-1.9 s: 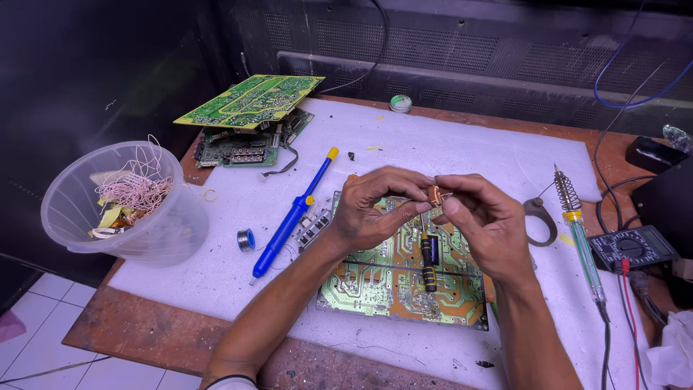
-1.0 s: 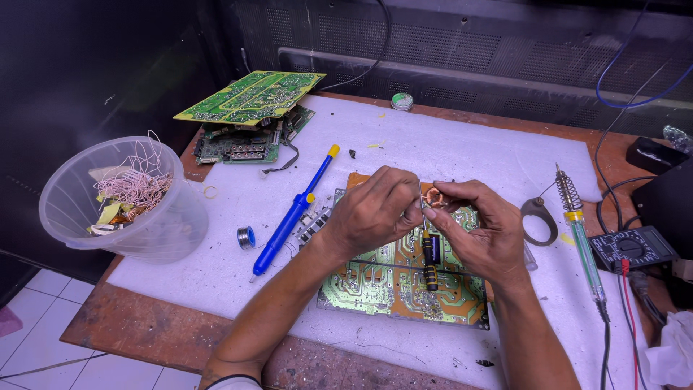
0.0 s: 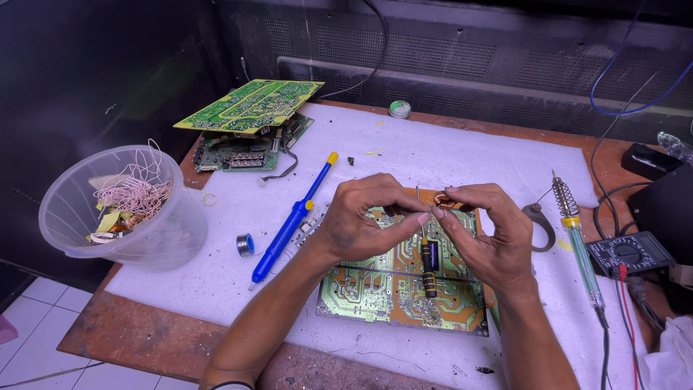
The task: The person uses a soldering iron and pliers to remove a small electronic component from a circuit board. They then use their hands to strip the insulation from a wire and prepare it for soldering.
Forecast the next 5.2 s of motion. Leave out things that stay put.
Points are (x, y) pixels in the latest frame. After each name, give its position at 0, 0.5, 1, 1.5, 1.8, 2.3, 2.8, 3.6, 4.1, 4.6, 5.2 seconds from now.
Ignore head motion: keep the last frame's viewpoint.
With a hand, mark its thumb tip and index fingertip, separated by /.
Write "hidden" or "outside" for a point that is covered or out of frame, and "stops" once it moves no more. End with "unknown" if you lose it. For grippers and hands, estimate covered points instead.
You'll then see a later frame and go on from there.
small copper-wound toroid coil: (444, 200) (439, 201) (441, 210) (434, 207) (423, 213) (443, 200) (441, 198) (438, 202) (424, 214) (442, 194) (427, 199)
left hand: (428, 218)/(430, 210) (432, 211)/(433, 209) (427, 213)/(428, 204) (420, 216)/(414, 220) (407, 219)/(398, 227) (417, 210)/(413, 193) (430, 209)/(427, 207) (423, 208)/(426, 189) (415, 220)/(402, 227) (414, 202)/(415, 201) (422, 215)/(418, 219)
right hand: (438, 211)/(450, 193) (435, 213)/(447, 197) (438, 226)/(444, 195) (431, 222)/(437, 193) (420, 226)/(426, 200) (442, 213)/(446, 188) (436, 211)/(448, 189) (435, 218)/(441, 191) (420, 227)/(427, 200) (439, 209)/(448, 184) (430, 213)/(437, 195)

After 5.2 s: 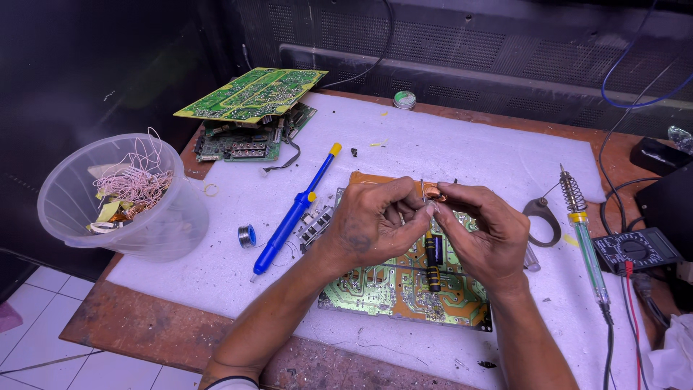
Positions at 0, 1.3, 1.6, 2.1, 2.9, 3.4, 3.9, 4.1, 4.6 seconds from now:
small copper-wound toroid coil: (433, 193) (446, 200) (444, 194) (433, 191) (449, 195) (438, 200) (461, 186) (466, 181) (442, 200)
left hand: (428, 209)/(423, 214) (436, 206)/(433, 197) (432, 200)/(431, 197) (414, 190)/(413, 195) (427, 197)/(428, 196) (433, 212)/(415, 216) (427, 200)/(425, 181) (410, 205)/(420, 204) (437, 203)/(441, 187)
right hand: (435, 207)/(443, 189) (443, 214)/(444, 190) (444, 208)/(449, 183) (440, 208)/(438, 182) (442, 209)/(446, 179) (431, 218)/(430, 186) (456, 200)/(457, 171) (460, 195)/(471, 154) (437, 219)/(438, 180)

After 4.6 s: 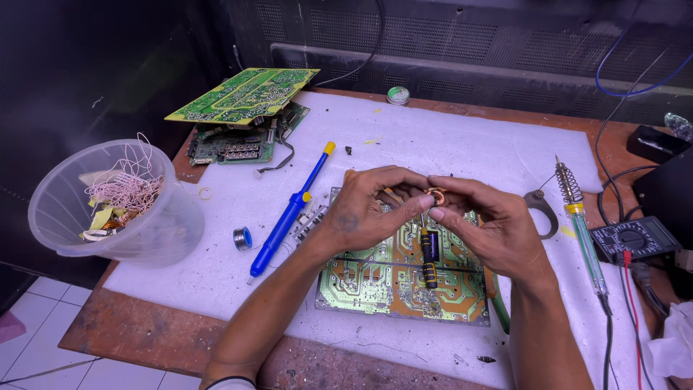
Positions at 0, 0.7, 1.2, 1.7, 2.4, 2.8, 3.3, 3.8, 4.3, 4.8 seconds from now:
small copper-wound toroid coil: (435, 197) (432, 197) (435, 199) (427, 188) (435, 197) (434, 194) (417, 173) (425, 186) (423, 192) (429, 188)
left hand: (429, 200)/(433, 184) (426, 195)/(435, 185) (432, 207)/(437, 184) (422, 189)/(429, 175) (438, 210)/(442, 180) (438, 204)/(441, 173) (419, 184)/(422, 156) (423, 189)/(434, 168) (415, 190)/(428, 182) (421, 208)/(439, 204)
right hand: (431, 216)/(431, 177) (441, 201)/(444, 188) (443, 199)/(441, 190) (439, 197)/(439, 187) (456, 211)/(454, 221) (466, 206)/(459, 213) (446, 191)/(449, 168) (431, 199)/(430, 191) (422, 214)/(432, 190) (450, 202)/(444, 178)

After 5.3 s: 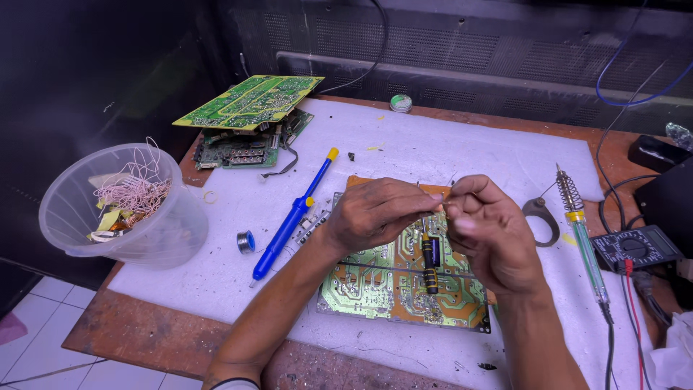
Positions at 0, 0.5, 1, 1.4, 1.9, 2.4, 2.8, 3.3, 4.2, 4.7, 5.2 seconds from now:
small copper-wound toroid coil: (437, 204) (443, 198) (432, 196) (442, 208) (407, 162) (404, 161) (411, 171) (426, 183) (425, 191) (432, 199) (431, 196)
left hand: (427, 210)/(437, 204) (434, 215)/(449, 207) (429, 207)/(439, 176) (439, 212)/(456, 198) (407, 174)/(405, 147) (401, 175)/(411, 153) (402, 178)/(423, 166) (427, 196)/(429, 171) (433, 200)/(433, 179) (439, 209)/(436, 189) (437, 206)/(435, 185)
right hand: (461, 221)/(454, 191) (447, 193)/(456, 180) (451, 205)/(451, 193) (447, 195)/(446, 186) (453, 195)/(451, 175) (465, 188)/(485, 148) (438, 190)/(444, 182) (459, 195)/(465, 173) (453, 200)/(455, 193) (455, 209)/(459, 186) (473, 199)/(491, 173)

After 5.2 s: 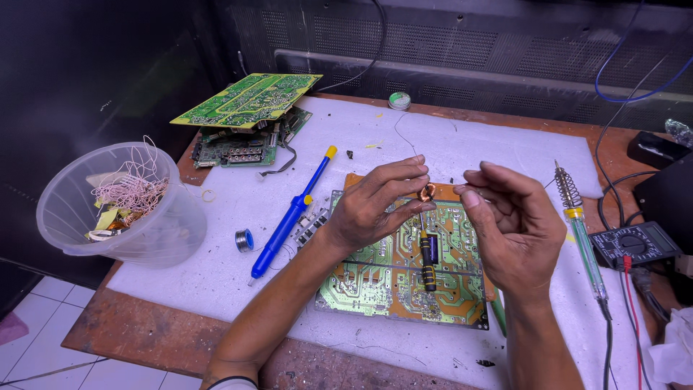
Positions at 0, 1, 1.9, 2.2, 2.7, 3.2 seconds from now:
left hand: (433, 202)/(431, 181) (426, 201)/(422, 174) (436, 210)/(433, 185) (441, 215)/(438, 191) (436, 214)/(435, 193) (427, 209)/(422, 183)
right hand: (469, 195)/(486, 168) (444, 203)/(443, 202) (452, 199)/(453, 192) (454, 210)/(458, 186) (455, 207)/(460, 198) (460, 202)/(460, 187)

